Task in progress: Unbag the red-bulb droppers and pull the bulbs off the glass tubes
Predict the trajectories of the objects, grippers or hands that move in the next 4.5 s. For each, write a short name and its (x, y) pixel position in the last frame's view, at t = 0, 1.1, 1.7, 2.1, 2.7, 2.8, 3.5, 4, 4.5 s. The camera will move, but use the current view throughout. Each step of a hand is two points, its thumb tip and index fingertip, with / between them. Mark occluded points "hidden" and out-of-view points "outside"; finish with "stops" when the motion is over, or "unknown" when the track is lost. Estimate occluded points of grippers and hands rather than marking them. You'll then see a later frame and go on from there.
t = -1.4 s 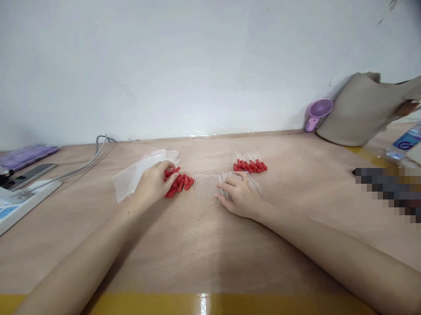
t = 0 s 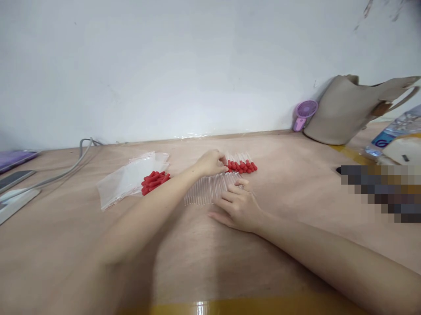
red rubber bulb: (228, 167) (202, 208) (206, 203) (206, 202) (206, 206) (206, 206) (205, 211) (192, 196) (164, 167)
clear glass dropper tube: (226, 158) (217, 207) (213, 202) (212, 202) (213, 205) (213, 205) (212, 211) (218, 191) (207, 179)
left hand: (227, 168)/(226, 166) (190, 210)/(197, 207) (208, 206)/(212, 195) (207, 203)/(211, 196) (209, 206)/(214, 202) (208, 207)/(212, 204) (205, 213)/(210, 212) (192, 196)/(194, 193) (167, 171)/(165, 162)
right hand: (212, 211)/(217, 205) (220, 207)/(210, 190) (219, 203)/(215, 196) (217, 202)/(212, 192) (217, 206)/(213, 201) (218, 208)/(214, 202) (220, 213)/(216, 207) (226, 193)/(221, 188) (210, 181)/(208, 184)

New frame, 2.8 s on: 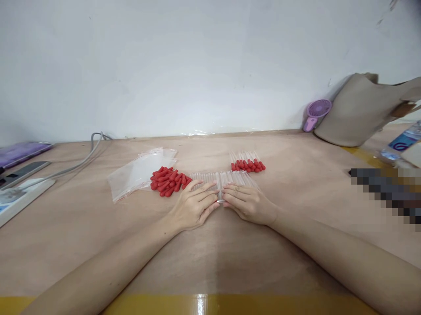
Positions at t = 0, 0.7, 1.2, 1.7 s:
red rubber bulb: (214, 203) (214, 207) (201, 192) (174, 163)
clear glass dropper tube: (222, 202) (221, 207) (227, 189) (216, 176)
left hand: (216, 204)/(220, 201) (213, 209)/(218, 209) (200, 192)/(202, 189) (177, 167)/(174, 158)
right hand: (225, 205)/(222, 199) (228, 210)/(224, 204) (234, 190)/(229, 185) (218, 179)/(216, 181)

